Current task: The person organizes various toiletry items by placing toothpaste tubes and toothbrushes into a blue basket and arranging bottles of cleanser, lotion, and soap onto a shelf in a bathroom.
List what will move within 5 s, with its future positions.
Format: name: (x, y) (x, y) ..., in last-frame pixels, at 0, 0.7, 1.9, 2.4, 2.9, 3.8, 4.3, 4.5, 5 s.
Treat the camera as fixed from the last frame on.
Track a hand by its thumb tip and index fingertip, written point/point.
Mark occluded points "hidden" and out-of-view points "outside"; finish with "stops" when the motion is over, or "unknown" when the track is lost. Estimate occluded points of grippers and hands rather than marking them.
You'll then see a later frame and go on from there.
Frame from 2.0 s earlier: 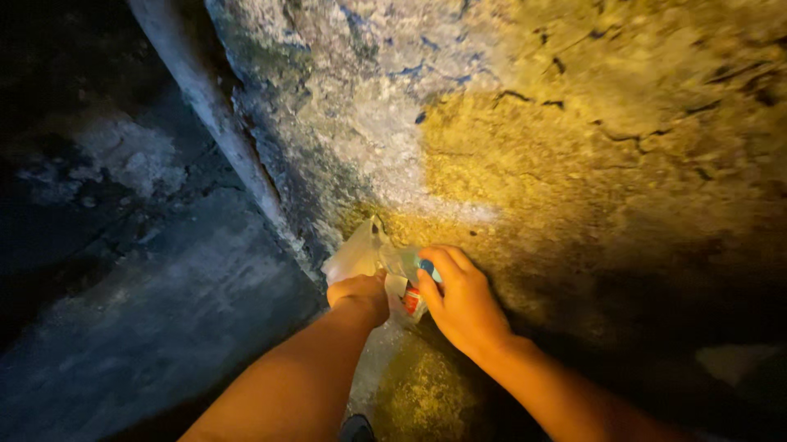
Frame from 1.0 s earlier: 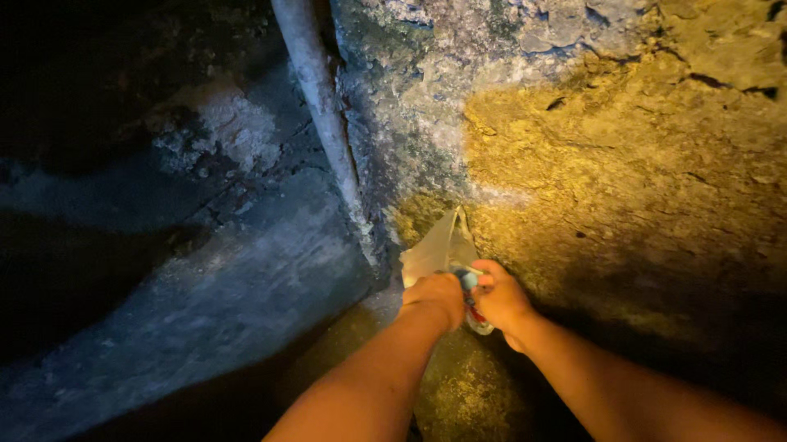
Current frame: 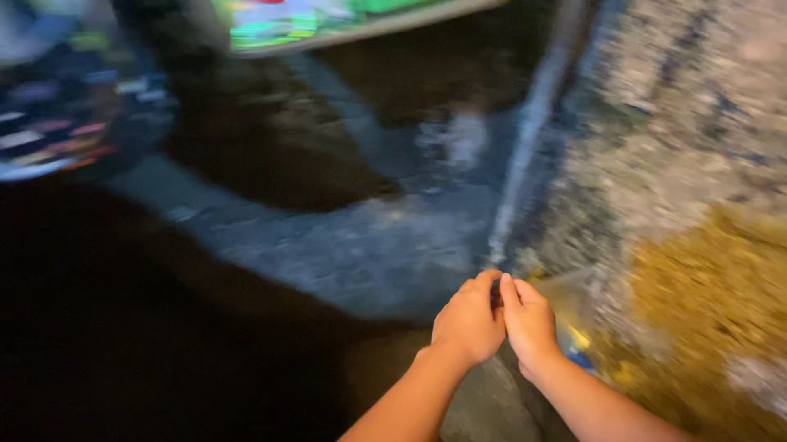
right hand: (505, 280)/(490, 292) outside unknown

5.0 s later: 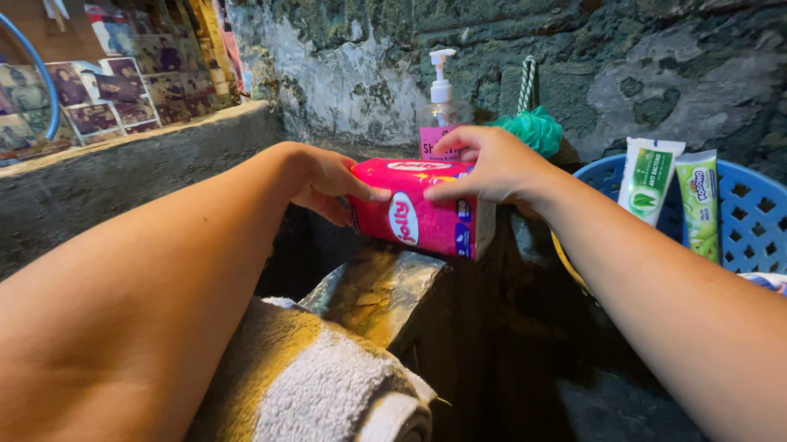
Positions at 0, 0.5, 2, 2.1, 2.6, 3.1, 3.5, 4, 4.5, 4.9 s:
pink Jolly tissue pack: (418, 206) (420, 197) (426, 191) (429, 194) (423, 190) stops
gray towel: (320, 381) (320, 381) (320, 381) (320, 381) (320, 381) (219, 368) (215, 398) (240, 440) outside outside
left hand: (388, 197)/(387, 201) (378, 203)/(372, 159) (391, 205)/(365, 151) (389, 207)/(369, 151) (292, 180)/(263, 147) outside outside outside unknown
right hand: (432, 202)/(438, 158) (442, 214)/(448, 158) (456, 219)/(499, 145) (458, 218)/(505, 146) (380, 304)/(366, 314) outside/(307, 416) outside/(330, 402) outside/(430, 361) unknown

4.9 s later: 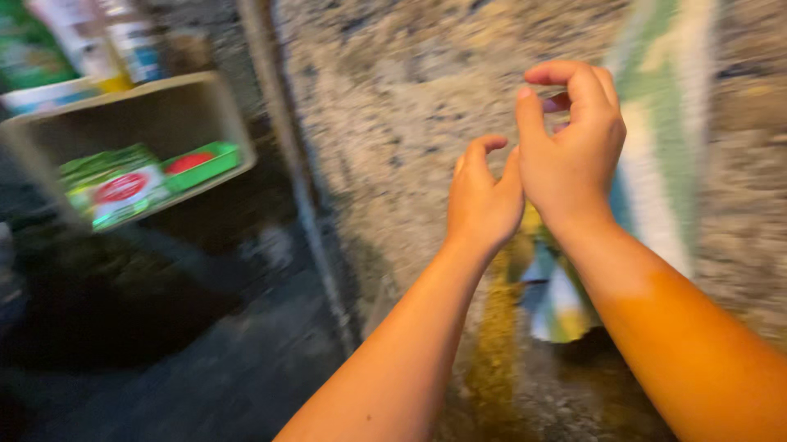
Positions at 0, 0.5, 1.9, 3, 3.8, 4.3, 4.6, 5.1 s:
green and white striped towel: (639, 184) (637, 203) (357, 266) hidden hidden hidden hidden hidden
left hand: (517, 152)/(497, 140) (618, 85)/(580, 69) (245, 127)/(283, 136) unknown
right hand: (525, 95)/(534, 84) (653, 62)/(719, 22) (354, 120)/(373, 107) unknown

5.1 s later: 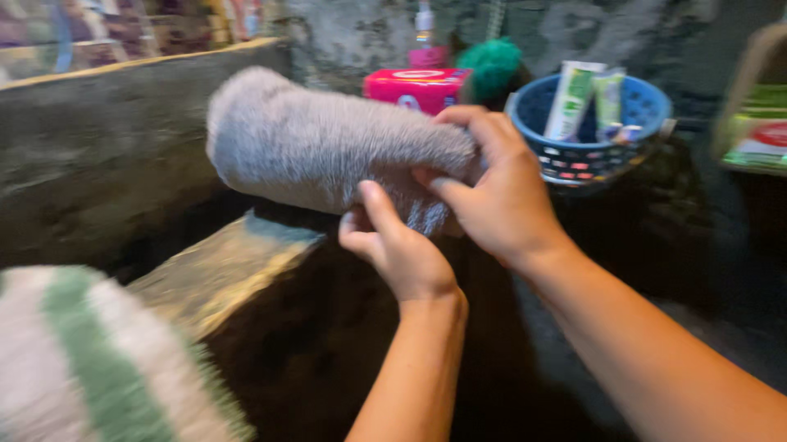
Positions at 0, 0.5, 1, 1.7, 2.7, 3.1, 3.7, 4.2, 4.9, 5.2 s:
gray towel: (342, 150) (659, 158) outside hidden hidden hidden hidden hidden hidden hidden
left hand: (365, 189)/(363, 196) (551, 163)/(589, 123) outside unknown
right hand: (423, 179)/(440, 126) outside unknown

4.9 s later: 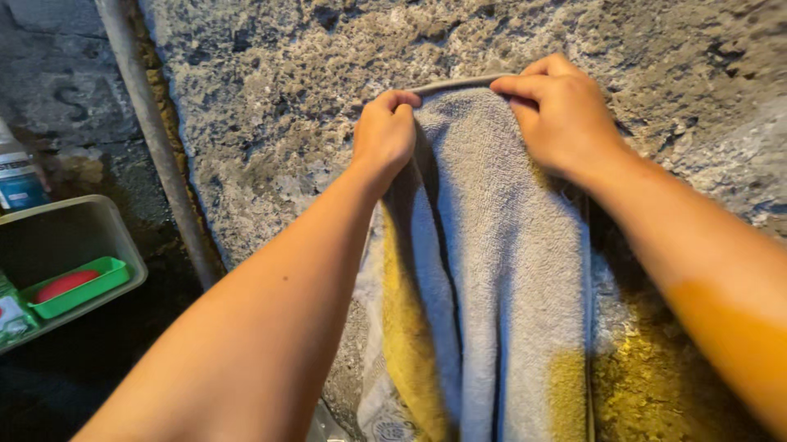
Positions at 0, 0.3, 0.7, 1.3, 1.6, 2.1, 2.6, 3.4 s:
gray towel: (480, 270) (499, 289) (494, 297) (466, 302) (456, 313) (443, 324) (435, 341) (429, 429)
left hand: (404, 102)/(415, 103) (450, 132)/(441, 161) (477, 218)/(466, 184) (400, 387)/(400, 318) (432, 399)/(417, 352) outside/(399, 409) outside outside
right hand: (510, 102)/(497, 85) (522, 121)/(512, 103) (522, 228)/(516, 173) (522, 370)/(512, 308) (502, 401)/(493, 351) (466, 438)/(481, 405) outside outside

